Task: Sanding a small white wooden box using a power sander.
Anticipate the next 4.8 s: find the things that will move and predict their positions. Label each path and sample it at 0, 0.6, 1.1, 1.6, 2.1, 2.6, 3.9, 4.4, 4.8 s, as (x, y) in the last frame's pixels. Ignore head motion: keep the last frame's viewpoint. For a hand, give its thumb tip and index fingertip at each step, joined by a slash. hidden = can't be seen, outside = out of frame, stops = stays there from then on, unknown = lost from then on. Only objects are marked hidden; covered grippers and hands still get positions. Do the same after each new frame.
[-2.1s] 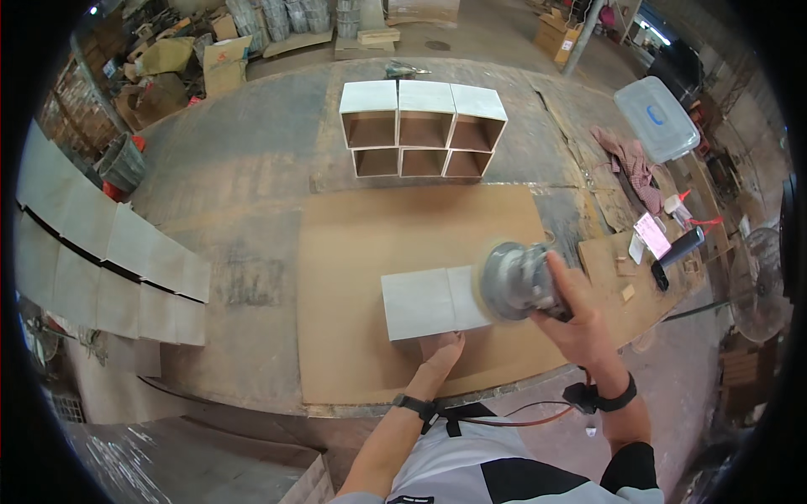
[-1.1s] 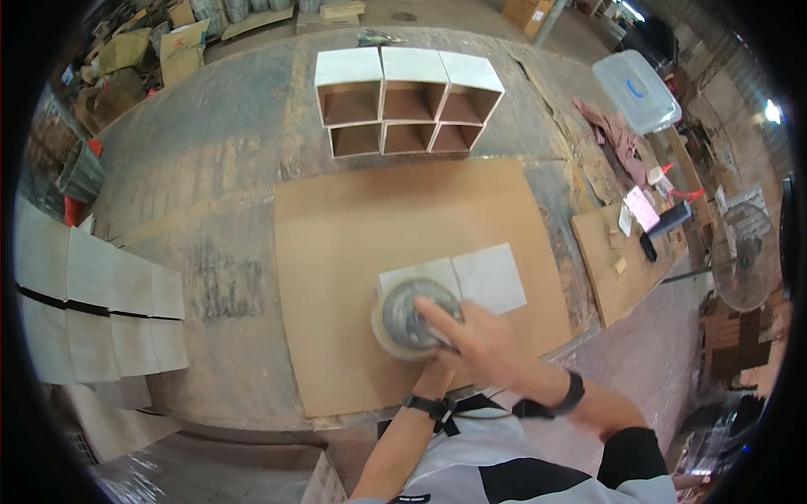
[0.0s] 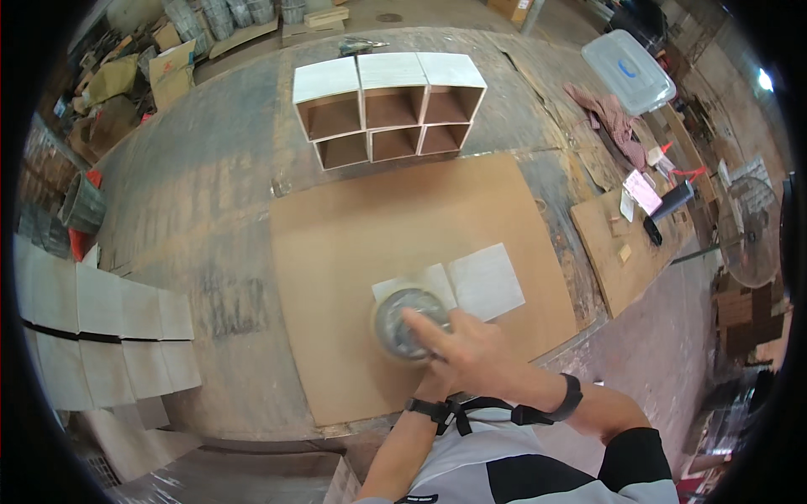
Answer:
grey pneumatic orbital sander: (411, 324) (482, 302) (496, 314) (517, 278) (575, 263) (594, 297) (420, 289) (409, 331) (427, 261)
small white wooden box: (406, 290) (405, 312) (402, 310) (404, 306) (405, 301) (395, 300) (412, 308) (425, 285) (428, 304)
small white wooden box: (487, 281) (479, 269) (471, 276) (464, 284) (471, 279) (461, 280) (490, 263) (493, 273) (490, 291)
left hand: (469, 322)/(449, 298) (463, 323)/(444, 294) (461, 321)/(440, 296) (454, 321)/(437, 310) (455, 321)/(437, 315) (451, 316)/(436, 301) (469, 317)/(452, 294) (474, 313)/(456, 291) (477, 322)/(459, 294)
right hand: (447, 338)/(419, 293) (512, 315)/(504, 273) (516, 328)/(514, 291) (525, 319)/(527, 267) (581, 286)/(605, 240) (603, 322)/(599, 300) (452, 313)/(420, 270) (447, 321)/(414, 282) (455, 306)/(427, 253)

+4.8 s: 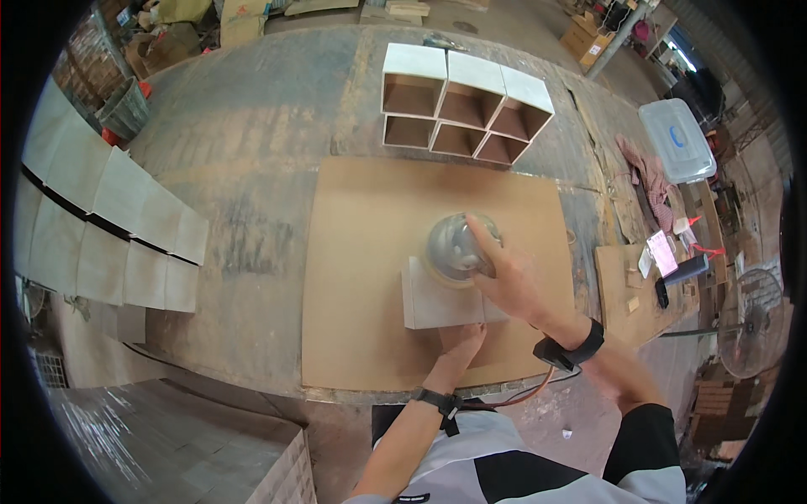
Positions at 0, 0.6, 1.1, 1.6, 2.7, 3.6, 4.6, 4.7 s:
grey pneumatic orbital sander: (460, 248) (591, 249) (602, 340) (638, 326) (495, 305) (407, 278) (456, 256) (464, 257)
small white wooden box: (439, 297) (424, 287) (396, 279) (504, 282) (487, 286) hidden hidden hidden
small white wooden box: (501, 300) (491, 281) (462, 276) (438, 260) (410, 292) hidden hidden hidden
left hand: (481, 327)/(471, 296) (467, 318)/(455, 294) (443, 316)/(429, 299) (460, 293)/(471, 282) (461, 306)/(450, 289) unknown
right hand: (474, 299)/(463, 241) (596, 272)/(619, 235) (607, 369)/(600, 360) (644, 362)/(638, 340) (515, 342)/(524, 287) (441, 319)/(433, 263) (453, 316)/(448, 262) (465, 307)/(466, 254)

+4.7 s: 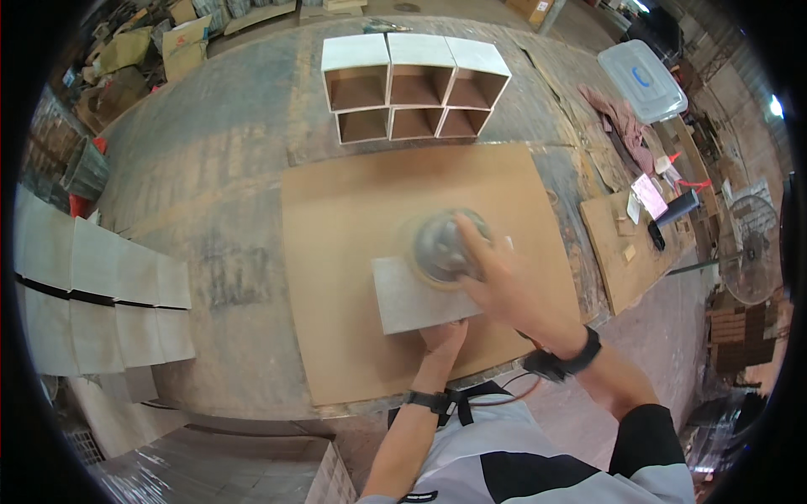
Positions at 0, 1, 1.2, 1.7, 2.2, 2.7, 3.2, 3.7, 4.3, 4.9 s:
grey pneumatic orbital sander: (448, 247) (519, 277) (506, 252) (490, 291) (519, 278) (511, 242) (484, 303) (400, 299) (634, 291) (605, 293)
small white wooden box: hidden (469, 281) (465, 288) (473, 262) (468, 280) (471, 284) (475, 264) (466, 273) (456, 274) (460, 277)
small white wooden box: hidden (407, 297) (403, 296) (405, 297) (408, 294) (405, 290) (402, 293) (391, 266) (389, 285) (396, 289)
right hand: (459, 298)/(449, 243) (523, 311)/(525, 261) (521, 306)/(519, 252) (519, 311)/(515, 261) (532, 296)/(535, 251) (523, 292)/(523, 237) (507, 320)/(505, 267) (434, 334)/(412, 282) (633, 319)/(644, 294) (615, 320)/(606, 315)

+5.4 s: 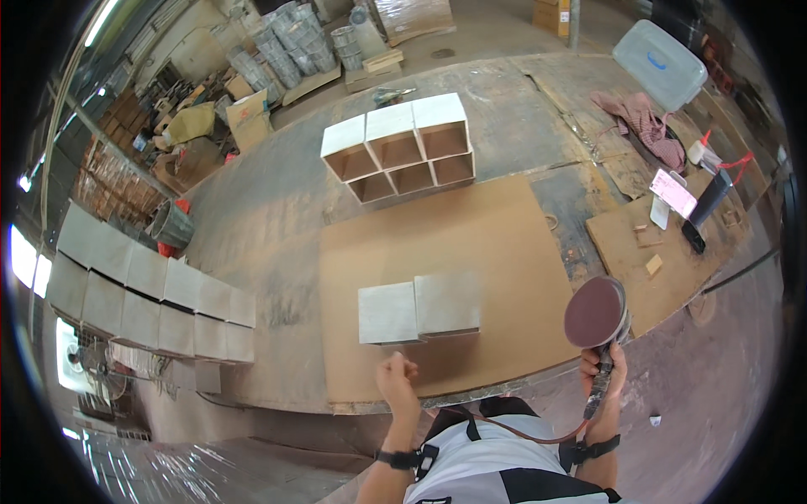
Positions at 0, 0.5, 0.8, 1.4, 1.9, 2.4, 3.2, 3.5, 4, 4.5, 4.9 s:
grey pneumatic orbital sander: (598, 314) (599, 316) (598, 318) (595, 323) (569, 315) (562, 302) (415, 310) (415, 281) (387, 318) (450, 270) (462, 270)
small white wooden box: (448, 305) (459, 301) (451, 318) (451, 307) (456, 305) (469, 294) hidden hidden hidden hidden hidden
small white wooden box: (387, 314) (387, 314) (387, 314) (387, 314) (392, 314) (404, 310) hidden hidden hidden hidden hidden
left hand: (403, 354)/(403, 347) (490, 327)/(486, 318) (485, 347)/(483, 338) (481, 359)/(470, 349) (441, 328)/(435, 314) (456, 325)/(445, 311) unknown
right hand: (616, 342)/(603, 334) (614, 345)/(603, 338) (617, 345)/(606, 338) (613, 352)/(604, 342) (589, 344)/(582, 333) (573, 333)/(583, 295) (437, 341)/(427, 290) (429, 317)/(421, 265) (418, 339)/(405, 288) (460, 308)/(468, 258) (452, 317)/(467, 263)

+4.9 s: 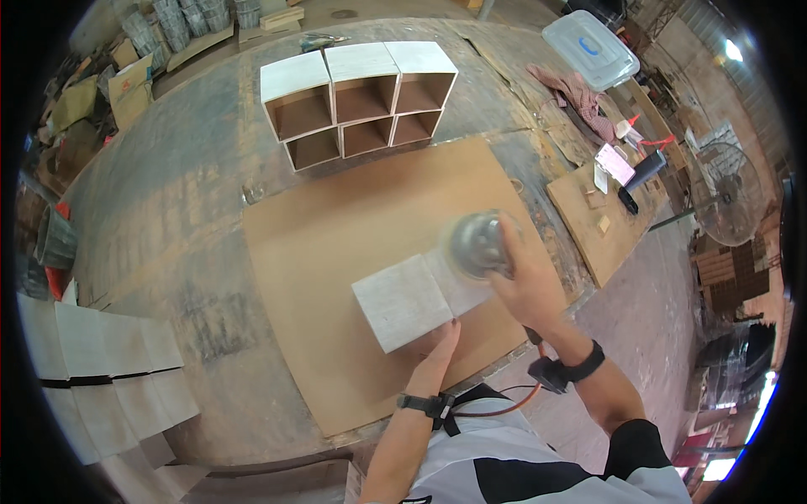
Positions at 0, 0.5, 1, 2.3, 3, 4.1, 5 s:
grey pneumatic orbital sander: (480, 246) (476, 278) (419, 317) (464, 244) (429, 267) (602, 270) (592, 262)
right hand: (476, 302)/(487, 237) (476, 318)/(485, 264) (457, 332)/(459, 277) (465, 287)/(461, 235) (441, 311)/(426, 258) (613, 296)/(605, 286) (618, 279)/(603, 268)

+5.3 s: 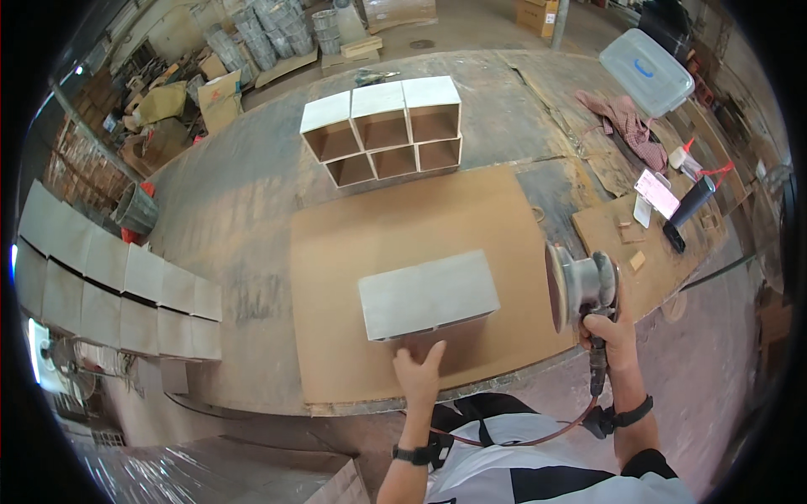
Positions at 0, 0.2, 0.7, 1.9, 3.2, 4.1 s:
grey pneumatic orbital sander: (580, 287) (522, 287) (387, 313) (377, 302) (415, 298) (409, 282)
small white wooden box: (393, 304) (396, 303) (402, 291) (411, 310) hidden hidden
small white wooden box: (459, 289) (457, 288) (479, 288) (477, 291) hidden hidden
left hand: (435, 340)/(424, 339) (455, 318)/(433, 306) (469, 327)/(451, 306) (465, 327)/(446, 309) unknown
right hand: (588, 319)/(604, 263) (542, 320)/(573, 243) (413, 342)/(394, 291) (412, 331)/(397, 279) (428, 326)/(423, 272) (419, 315)/(410, 263)

